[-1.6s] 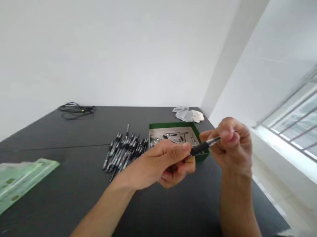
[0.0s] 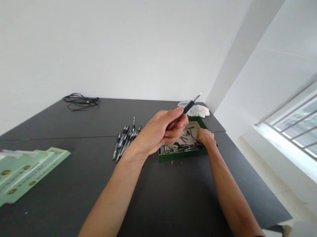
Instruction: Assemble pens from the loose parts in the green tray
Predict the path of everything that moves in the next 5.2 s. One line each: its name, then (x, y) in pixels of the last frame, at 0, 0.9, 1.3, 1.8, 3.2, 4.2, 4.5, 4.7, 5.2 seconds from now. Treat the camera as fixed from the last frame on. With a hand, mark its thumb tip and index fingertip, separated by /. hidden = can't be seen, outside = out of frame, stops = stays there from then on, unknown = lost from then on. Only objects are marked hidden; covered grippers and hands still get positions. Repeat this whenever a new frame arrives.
black gel pen with rubber grip: (180, 117) (178, 112) (179, 114) (184, 115) (195, 119) (194, 118) (196, 118) (195, 118) (198, 121)
left hand: (190, 108)/(178, 128) (185, 103)/(175, 122) (187, 103)/(178, 123) (191, 111)/(185, 126) (204, 121)/(199, 126) (204, 118)/(198, 127) (205, 119)/(199, 128) (204, 119)/(198, 127) (207, 122)/(200, 131)
right hand: (199, 137)/(199, 136) (203, 135)/(201, 136) (200, 136)/(200, 136) (198, 114)/(195, 115) (215, 106)/(210, 109) (214, 109)/(204, 100) (216, 109)/(208, 103) (218, 108)/(211, 106) (223, 104)/(212, 106)

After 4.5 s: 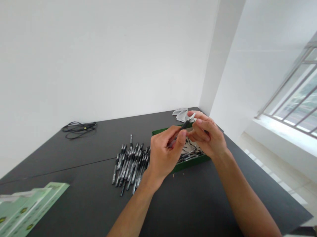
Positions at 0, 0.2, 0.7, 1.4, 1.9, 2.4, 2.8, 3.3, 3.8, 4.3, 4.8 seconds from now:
black gel pen with rubber grip: (179, 132) (178, 132) (181, 134) (182, 135) (188, 137) (195, 141) (194, 140) (196, 138) (184, 129) (141, 152) hidden
clear pen cap with black clip: hidden hidden hidden hidden hidden (220, 124) (222, 122) (210, 126) (193, 116) hidden hidden
left hand: (187, 132)/(185, 140) (186, 132)/(185, 139) (189, 134)/(187, 142) (190, 134)/(190, 128) (195, 139)/(195, 131) (201, 143)/(202, 135) (200, 142)/(201, 135) (199, 141)/(201, 135) (187, 134)/(188, 129) (139, 158)/(142, 148) (159, 178)/(162, 159)
right hand: (196, 120)/(187, 115) (197, 119)/(190, 118) (198, 116)/(191, 118) (198, 116)/(189, 120) (223, 105)/(219, 90) (231, 105)/(222, 82) (233, 103)/(225, 82) (214, 113)/(204, 104) (201, 115)/(193, 101) (188, 132)/(184, 126) (189, 147)/(187, 141)

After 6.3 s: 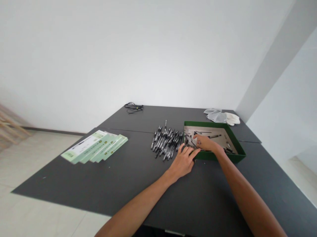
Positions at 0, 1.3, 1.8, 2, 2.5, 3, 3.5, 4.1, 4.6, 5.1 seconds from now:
clear pen barrel with black grip: hidden (203, 131) (272, 113) (280, 115) (220, 128) (189, 142) (188, 142) stops
left hand: (193, 160)/(201, 150) (185, 149)/(186, 151) (184, 149)/(188, 148) (186, 150)/(187, 138) (191, 153)/(191, 139) (191, 153)/(195, 156) (190, 153)/(191, 157) stops
right hand: (198, 144)/(194, 139) (197, 133)/(194, 135) (300, 102)/(283, 111) (308, 104)/(291, 112) (232, 115)/(224, 122) (198, 141)/(190, 137) (212, 141)/(210, 140) (214, 140)/(215, 137) (212, 140)/(213, 137) (208, 138)/(209, 134)

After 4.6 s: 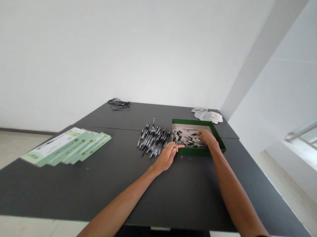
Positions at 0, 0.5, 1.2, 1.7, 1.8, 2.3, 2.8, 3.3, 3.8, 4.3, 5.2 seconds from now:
thin pen ink refill: hidden hidden (199, 117) (191, 119) (191, 119) (181, 131) hidden hidden hidden hidden hidden
left hand: (176, 149)/(177, 154) (176, 149)/(177, 154) (176, 149)/(179, 154) (177, 149)/(180, 152) (177, 149)/(179, 153) (176, 149)/(178, 153) (176, 149)/(177, 154) (176, 149)/(177, 154) (176, 149)/(175, 154) (176, 148)/(177, 153) (176, 149)/(182, 148)
right hand: (198, 137)/(198, 135) (194, 135)/(195, 132) (206, 108)/(202, 113) (197, 110)/(193, 115) (196, 110)/(193, 115) (184, 123)/(182, 125) (206, 137)/(204, 136) (204, 139)/(207, 136) (200, 137)/(201, 137) (187, 127)/(186, 128) (183, 134)/(184, 135)

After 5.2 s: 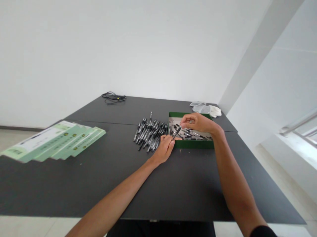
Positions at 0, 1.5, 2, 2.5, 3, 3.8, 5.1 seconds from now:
left hand: (175, 142)/(180, 141) (174, 142)/(176, 148) (174, 142)/(177, 146) (174, 141)/(179, 141) (174, 141)/(179, 141) stops
right hand: (182, 126)/(182, 127) (180, 127)/(190, 128) (180, 126)/(191, 127) (178, 125)/(190, 126) (177, 124)/(190, 126) (202, 136)/(200, 135) (183, 120)/(183, 121)

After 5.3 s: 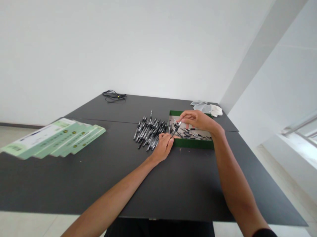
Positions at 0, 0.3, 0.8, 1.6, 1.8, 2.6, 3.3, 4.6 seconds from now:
clear pen barrel with black grip: (174, 133) (173, 132) (158, 124) hidden hidden hidden hidden hidden
clear pen cap with black clip: (180, 122) (178, 125) (162, 113) hidden hidden hidden hidden hidden
clear pen barrel with black grip: hidden hidden hidden hidden hidden hidden (173, 126) (179, 112)
left hand: (173, 140)/(178, 141) (173, 140)/(178, 140) (160, 131)/(162, 134) (171, 141)/(178, 135) (174, 142)/(181, 138) (173, 143)/(181, 137) (166, 135)/(170, 128) (169, 141)/(167, 147)
right hand: (182, 122)/(180, 122) (180, 123)/(178, 125) (187, 114)/(182, 110) (189, 132)/(186, 132) (190, 131)/(188, 130) (187, 132)/(188, 129) (177, 129)/(176, 131) (175, 115)/(174, 122)

